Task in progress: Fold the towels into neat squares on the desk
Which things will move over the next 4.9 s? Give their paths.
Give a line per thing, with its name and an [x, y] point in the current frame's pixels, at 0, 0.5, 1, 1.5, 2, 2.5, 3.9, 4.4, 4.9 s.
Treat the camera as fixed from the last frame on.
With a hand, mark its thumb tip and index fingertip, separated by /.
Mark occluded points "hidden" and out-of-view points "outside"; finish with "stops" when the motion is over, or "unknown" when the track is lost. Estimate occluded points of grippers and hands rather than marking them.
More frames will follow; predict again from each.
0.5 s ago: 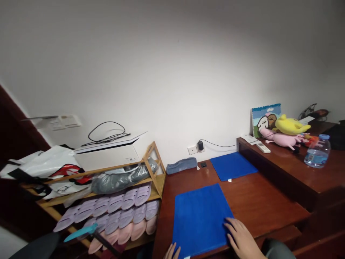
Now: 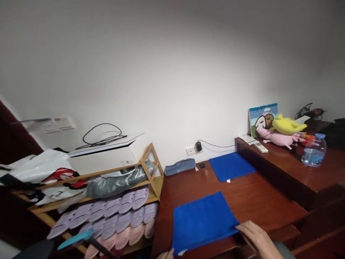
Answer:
bright blue towel: [204, 222] [243, 215] [231, 151] [227, 160] [230, 163] stops
gray-blue towel with lettering: [180, 166] [180, 166] [180, 166] [180, 166] [180, 166] [177, 167] [196, 245] [210, 238] [209, 212]
right hand: [242, 235]/[233, 228] [277, 190]/[269, 186] [251, 137]/[247, 137] [250, 163]/[246, 163] [245, 176]/[242, 172] [187, 166]/[184, 164] [207, 207]/[204, 205] [264, 207]/[261, 206] [267, 184]/[264, 182]

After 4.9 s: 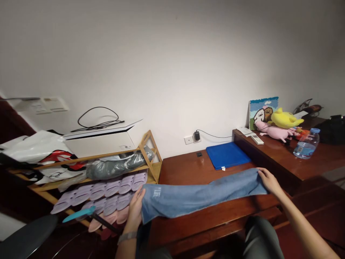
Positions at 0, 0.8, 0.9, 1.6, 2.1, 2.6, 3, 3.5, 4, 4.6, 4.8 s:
gray-blue towel with lettering: [204, 195] [202, 182] [199, 171] [203, 196] [207, 203] [206, 202] [209, 199] [207, 199] stops
right hand: [259, 172]/[256, 170] [249, 155]/[247, 152] [247, 149]/[245, 145] [254, 192]/[252, 190] [262, 198]/[260, 196] [217, 184]/[213, 181] [190, 185]/[187, 178] [235, 174]/[234, 169] [237, 171]/[236, 170] [235, 164]/[235, 165] [237, 164]/[237, 164]

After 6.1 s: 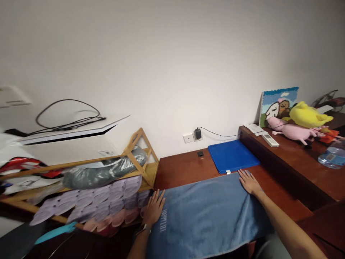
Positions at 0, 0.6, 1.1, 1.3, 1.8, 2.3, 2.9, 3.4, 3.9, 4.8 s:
gray-blue towel with lettering: [208, 216] [210, 215] [212, 216] [211, 214] [211, 214] [212, 210] [209, 214] [207, 215] [208, 218] [210, 217]
left hand: [163, 200]/[164, 191] [166, 198]/[166, 189] [165, 197]/[165, 190] [164, 197]/[164, 189] [164, 197]/[164, 189] [172, 195]/[173, 187] [164, 196]/[164, 187] [163, 224]/[164, 211] [161, 227]/[162, 214] [162, 213]/[164, 203]
right hand: [240, 178]/[239, 171] [213, 186]/[211, 178] [244, 179]/[243, 173] [243, 178]/[242, 172] [242, 177]/[241, 171] [208, 186]/[205, 178] [243, 179]/[242, 173] [250, 201]/[249, 190] [254, 198]/[251, 188] [254, 186]/[251, 179]

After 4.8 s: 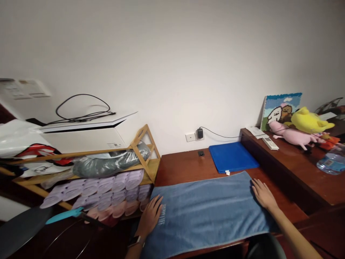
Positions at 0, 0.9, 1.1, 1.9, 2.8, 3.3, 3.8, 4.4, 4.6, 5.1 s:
gray-blue towel with lettering: [207, 213] [208, 212] [207, 210] [209, 211] [207, 209] [205, 207] [206, 210] [197, 217] [180, 221] [180, 221]
left hand: [161, 206]/[164, 196] [164, 196]/[166, 188] [164, 195]/[165, 188] [162, 197]/[163, 189] [165, 230]/[167, 216] [239, 224]/[242, 218] unknown
right hand: [251, 187]/[249, 180] [242, 180]/[241, 174] [242, 180]/[241, 173] [244, 182]/[245, 174] [258, 209]/[256, 198] [251, 172]/[251, 172] [250, 173]/[250, 175] [197, 163]/[193, 165] [163, 179]/[160, 181] [159, 191]/[157, 191]

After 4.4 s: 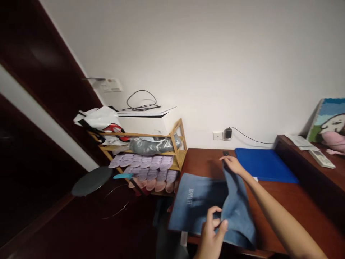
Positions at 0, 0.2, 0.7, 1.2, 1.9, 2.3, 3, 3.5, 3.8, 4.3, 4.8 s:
gray-blue towel with lettering: [221, 207] [204, 206] [201, 207] [201, 205] [216, 190] [242, 210] [227, 178] [217, 205] stops
left hand: [224, 221]/[221, 211] [179, 219]/[179, 215] unknown
right hand: [224, 159]/[219, 161] [191, 167]/[188, 168] [185, 176]/[183, 176] [188, 169]/[187, 169] [258, 161]/[253, 156] [287, 166]/[281, 160] [257, 211]/[253, 211] [192, 246]/[185, 241] [199, 243]/[194, 238] [261, 251]/[248, 237] [267, 253]/[253, 239]

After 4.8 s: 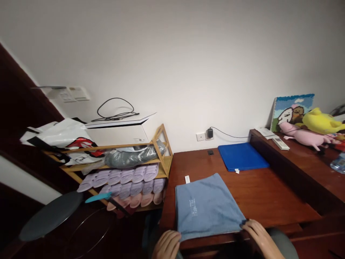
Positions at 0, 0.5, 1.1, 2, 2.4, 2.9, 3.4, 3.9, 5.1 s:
gray-blue towel with lettering: [207, 205] [221, 219] [211, 198] [212, 202] [211, 204] [213, 205] [210, 204] [209, 201] [212, 201]
left hand: [174, 240]/[182, 234] [172, 180]/[172, 176] [193, 188]/[193, 182] [223, 180]/[223, 173] [194, 179]/[193, 172] [217, 182]/[217, 175] [191, 181]/[190, 175] [217, 210]/[217, 196] [211, 213]/[211, 200]
right hand: [252, 235]/[240, 226] [266, 178]/[259, 172] [225, 187]/[225, 180] [223, 180]/[223, 173] [223, 180]/[224, 172] [220, 179]/[219, 172] [220, 177]/[221, 171] [225, 206]/[224, 195] [218, 212]/[216, 199]

